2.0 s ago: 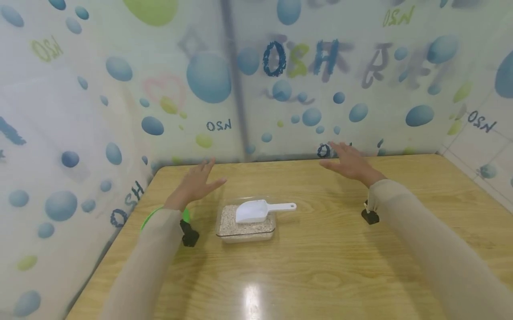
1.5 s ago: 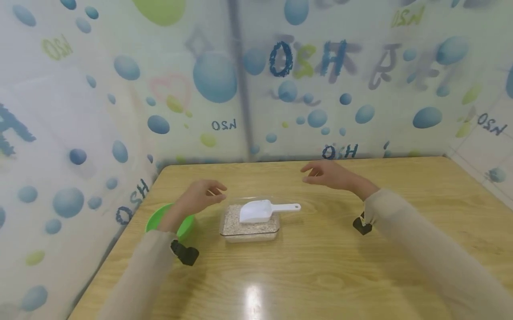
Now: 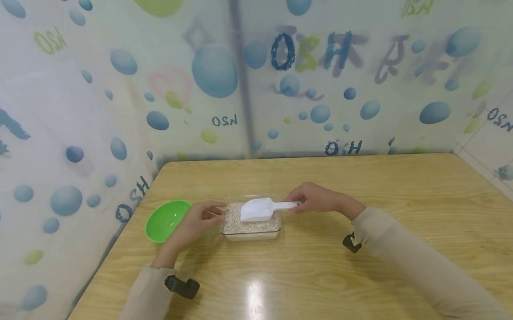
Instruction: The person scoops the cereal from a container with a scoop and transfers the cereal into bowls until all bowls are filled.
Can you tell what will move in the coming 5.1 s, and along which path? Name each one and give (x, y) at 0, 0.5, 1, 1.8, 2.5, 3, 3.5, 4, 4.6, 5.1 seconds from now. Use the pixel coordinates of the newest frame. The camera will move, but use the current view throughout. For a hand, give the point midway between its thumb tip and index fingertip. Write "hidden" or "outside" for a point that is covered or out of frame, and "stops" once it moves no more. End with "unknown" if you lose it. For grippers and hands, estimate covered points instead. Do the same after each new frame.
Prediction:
white plastic scoop: (265, 209) (268, 205) (273, 198) (271, 202) (265, 207) (261, 209) (257, 210) (256, 211) (256, 212) (259, 208)
right hand: (282, 210) (283, 199) (286, 190) (283, 194) (278, 203) (274, 207) (272, 211) (268, 209) (269, 209) (274, 205)

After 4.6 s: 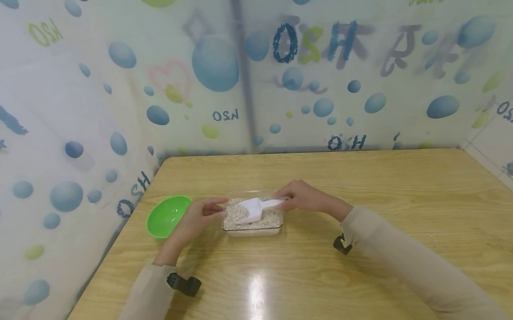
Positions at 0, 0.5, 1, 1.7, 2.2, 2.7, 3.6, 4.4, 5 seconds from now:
white plastic scoop: (257, 208) (260, 204) (263, 200) (260, 195) (245, 193) (226, 192) (190, 197) (185, 205) (180, 208)
left hand: (222, 207) (223, 207) (223, 208) (214, 203) (198, 198) (177, 198) (148, 210) (151, 215) (150, 214)
right hand: (270, 205) (275, 201) (279, 198) (276, 194) (263, 189) (245, 187) (210, 194) (200, 198) (185, 201)

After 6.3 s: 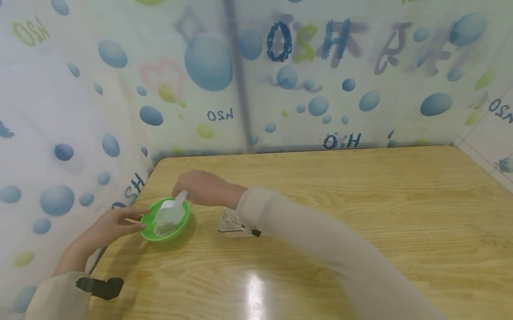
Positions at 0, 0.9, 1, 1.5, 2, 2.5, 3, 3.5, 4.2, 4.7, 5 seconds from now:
white plastic scoop: (173, 210) (182, 196) (185, 195) (211, 189) (238, 186) (256, 193) (265, 192) (264, 194) (265, 198) (261, 200) (258, 203)
left hand: (144, 218) (141, 212) (144, 210) (173, 204) (205, 202) (216, 207) stops
right hand: (175, 198) (187, 186) (190, 184) (217, 176) (245, 175) (261, 182) (267, 181) (268, 184) (274, 189) (272, 192) (269, 195)

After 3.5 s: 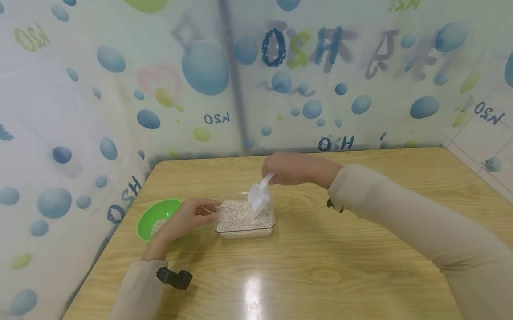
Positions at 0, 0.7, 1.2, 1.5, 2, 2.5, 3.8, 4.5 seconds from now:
white plastic scoop: (261, 194) (261, 198) (257, 201) (255, 203) (252, 204) (251, 205) (255, 198) (242, 193)
left hand: (215, 210) (215, 210) (215, 210) (215, 210) (215, 210) (215, 210) (215, 210) (201, 205)
right hand: (264, 184) (270, 189) (268, 193) (265, 195) (260, 199) (261, 202) (269, 194) (258, 190)

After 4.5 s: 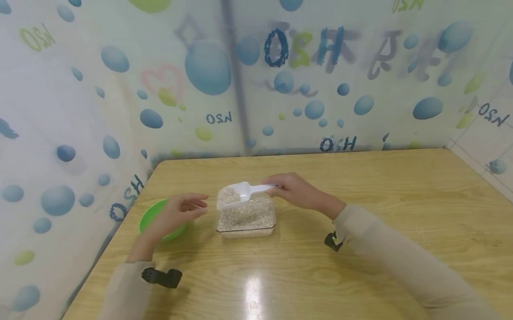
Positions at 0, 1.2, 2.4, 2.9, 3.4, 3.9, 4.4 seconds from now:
white plastic scoop: (244, 193) (203, 195) (189, 197) (181, 198) (175, 203) stops
left hand: (202, 204) (158, 203) (140, 215) stops
right hand: (259, 190) (219, 190) (201, 191) (195, 191) (185, 191) (179, 193) (179, 196)

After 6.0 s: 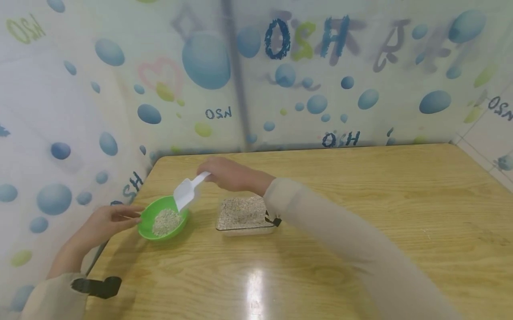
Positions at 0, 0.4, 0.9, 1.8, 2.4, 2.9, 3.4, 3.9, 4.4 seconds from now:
white plastic scoop: (188, 190) (205, 188) (234, 188) (266, 186) (264, 190) (261, 196) (257, 200) stops
left hand: (138, 214) (150, 205) (192, 203) (215, 208) stops
right hand: (196, 179) (213, 176) (241, 177) (269, 175) (269, 181) (270, 186) (268, 193) stops

